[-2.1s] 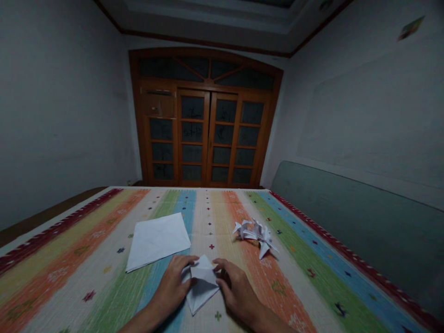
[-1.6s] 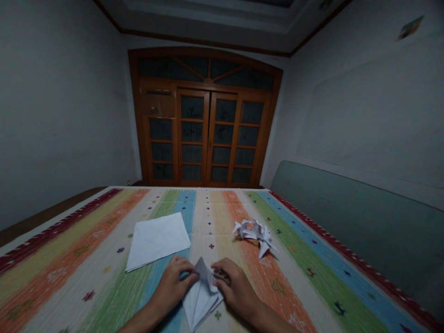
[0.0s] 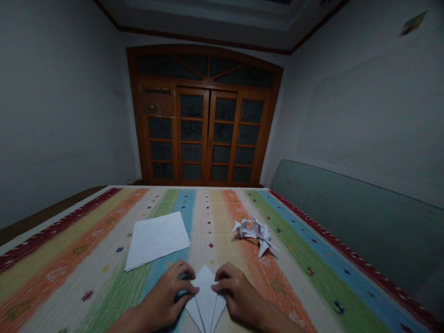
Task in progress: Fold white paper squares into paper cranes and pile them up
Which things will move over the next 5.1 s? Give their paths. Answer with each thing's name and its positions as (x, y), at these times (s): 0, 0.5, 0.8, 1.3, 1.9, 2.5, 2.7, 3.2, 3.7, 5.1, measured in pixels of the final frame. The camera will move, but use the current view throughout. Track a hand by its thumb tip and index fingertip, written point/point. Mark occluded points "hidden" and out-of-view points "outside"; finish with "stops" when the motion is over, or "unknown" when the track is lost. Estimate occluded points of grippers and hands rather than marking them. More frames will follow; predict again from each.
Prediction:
partly folded white paper crane: (205, 298) (206, 297) (206, 297) (205, 279) (206, 287) (205, 280) (206, 280) (206, 282) (204, 281) (201, 287)
left hand: (192, 294)/(201, 297) (196, 296)/(203, 272) (195, 295)/(202, 271) (191, 271)/(195, 264) (196, 290)/(205, 280) (201, 310)/(208, 295) (201, 309)/(207, 298) (192, 308)/(205, 296) (194, 308)/(202, 306) (182, 284)/(198, 284)
right hand: (221, 292)/(209, 295) (217, 290)/(214, 278) (220, 289)/(213, 277) (214, 288)/(212, 261) (225, 284)/(211, 279) (221, 294)/(208, 287) (224, 304)/(208, 293) (218, 308)/(210, 298) (216, 320)/(207, 291) (216, 307)/(210, 283)

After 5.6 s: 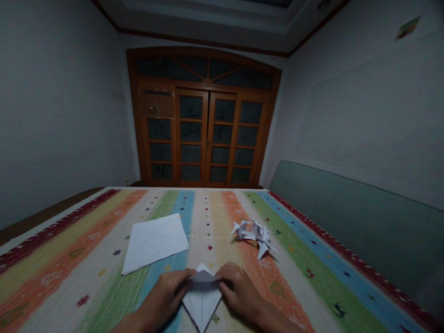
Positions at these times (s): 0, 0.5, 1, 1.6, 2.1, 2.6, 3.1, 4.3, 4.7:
left hand: (190, 284)/(200, 282) (189, 282)/(198, 269) (186, 281)/(199, 268) (195, 285)/(205, 265) (193, 282)/(200, 261) (190, 280)/(197, 265) (192, 282)/(197, 279) (194, 288)/(194, 292) (192, 292)/(198, 296)
right hand: (221, 286)/(213, 286) (219, 281)/(211, 274) (221, 287)/(209, 267) (217, 284)/(206, 266) (215, 278)/(211, 258) (216, 278)/(211, 261) (217, 290)/(207, 271) (210, 290)/(209, 295) (213, 296)/(207, 296)

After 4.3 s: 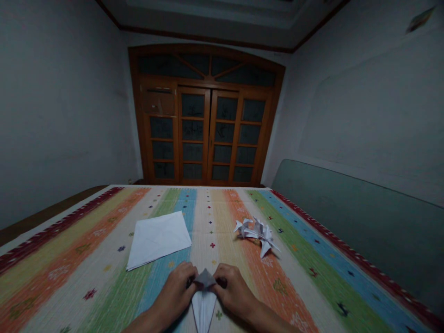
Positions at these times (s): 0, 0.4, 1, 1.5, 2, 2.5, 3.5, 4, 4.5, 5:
partly folded white paper crane: (204, 296) (205, 297) (204, 299) (205, 302) (205, 301) (204, 299) (201, 286) (202, 279) (203, 281) (206, 282)
left hand: (196, 284)/(197, 288) (195, 288)/(201, 292) (191, 294)/(199, 294) (200, 307)/(205, 301) outside/(203, 320) outside (194, 303)/(207, 282) (193, 296)/(200, 288) (195, 296)/(197, 293) (196, 286)/(203, 293)
right hand: (212, 287)/(212, 291) (215, 292)/(210, 292) (213, 308)/(206, 299) (209, 317)/(206, 301) outside/(207, 315) (213, 316)/(206, 313) (216, 323)/(211, 316) (221, 290)/(214, 291) (219, 291)/(213, 293) (221, 285)/(216, 280)

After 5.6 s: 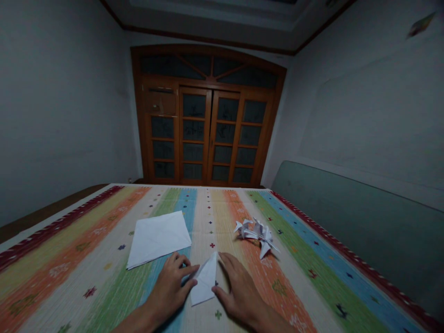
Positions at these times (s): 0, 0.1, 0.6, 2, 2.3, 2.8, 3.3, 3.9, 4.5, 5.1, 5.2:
partly folded white paper crane: (205, 281) (204, 282) (204, 279) (204, 291) (204, 291) (205, 292) (206, 290) (206, 287) (204, 292) (205, 280) (205, 279)
left hand: (194, 280)/(202, 271) (194, 280)/(200, 273) (192, 285)/(198, 288) (192, 300)/(209, 294) (192, 300)/(209, 292) (193, 299)/(206, 299) (200, 300)/(201, 299) (193, 296)/(203, 288) (198, 313)/(209, 283) (192, 285)/(202, 273) (192, 281)/(201, 270)
right hand: (217, 293)/(217, 257) (215, 298)/(218, 259) (220, 287)/(211, 276) (218, 301)/(203, 295) (218, 303)/(204, 294) (222, 306)/(206, 297) outside/(208, 300) (225, 310)/(209, 285) (223, 287)/(215, 285) (218, 289)/(214, 288) (217, 285)/(217, 291)

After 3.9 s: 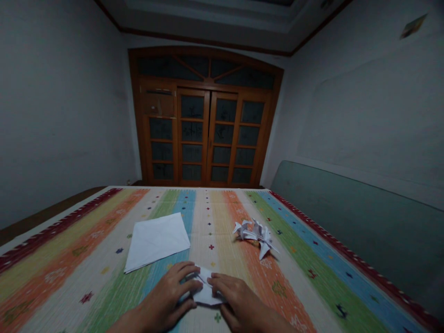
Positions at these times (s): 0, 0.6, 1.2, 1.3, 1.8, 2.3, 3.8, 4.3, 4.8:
partly folded white paper crane: (205, 290) (204, 295) (204, 283) (204, 281) (199, 278) (197, 295) (205, 298) (207, 298) (208, 291)
left hand: (192, 299)/(202, 291) (197, 316)/(208, 286) (191, 287)/(201, 275) (191, 284)/(200, 272) (188, 273)/(193, 263) (187, 271)/(186, 275) (186, 300)/(197, 263) (197, 307)/(206, 316) (199, 299)/(206, 306)
right hand: (224, 312)/(208, 287) (223, 289)/(214, 287) (217, 291)/(214, 291) (216, 287)/(217, 294) (217, 279)/(225, 305) (220, 278)/(226, 294) (219, 294)/(218, 293) (223, 294)/(211, 296) (215, 305)/(208, 291)

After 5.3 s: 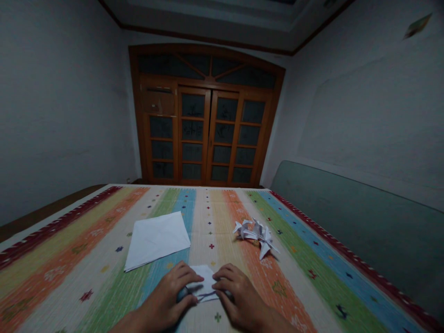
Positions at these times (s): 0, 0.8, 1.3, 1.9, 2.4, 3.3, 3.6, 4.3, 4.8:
left hand: (196, 299)/(205, 286) (191, 288)/(198, 294) (193, 294)/(200, 299) (192, 292)/(199, 299) (190, 292)/(202, 275) (191, 292)/(203, 291) (188, 292)/(191, 295) (190, 291)/(188, 294) (195, 307)/(205, 293)
right hand: (218, 293)/(210, 293) (222, 284)/(214, 287) (211, 306)/(208, 304) (217, 290)/(216, 293) (219, 292)/(209, 267) (216, 292)/(207, 284) (214, 292)/(202, 287) (217, 314)/(202, 294) (214, 299)/(206, 297)

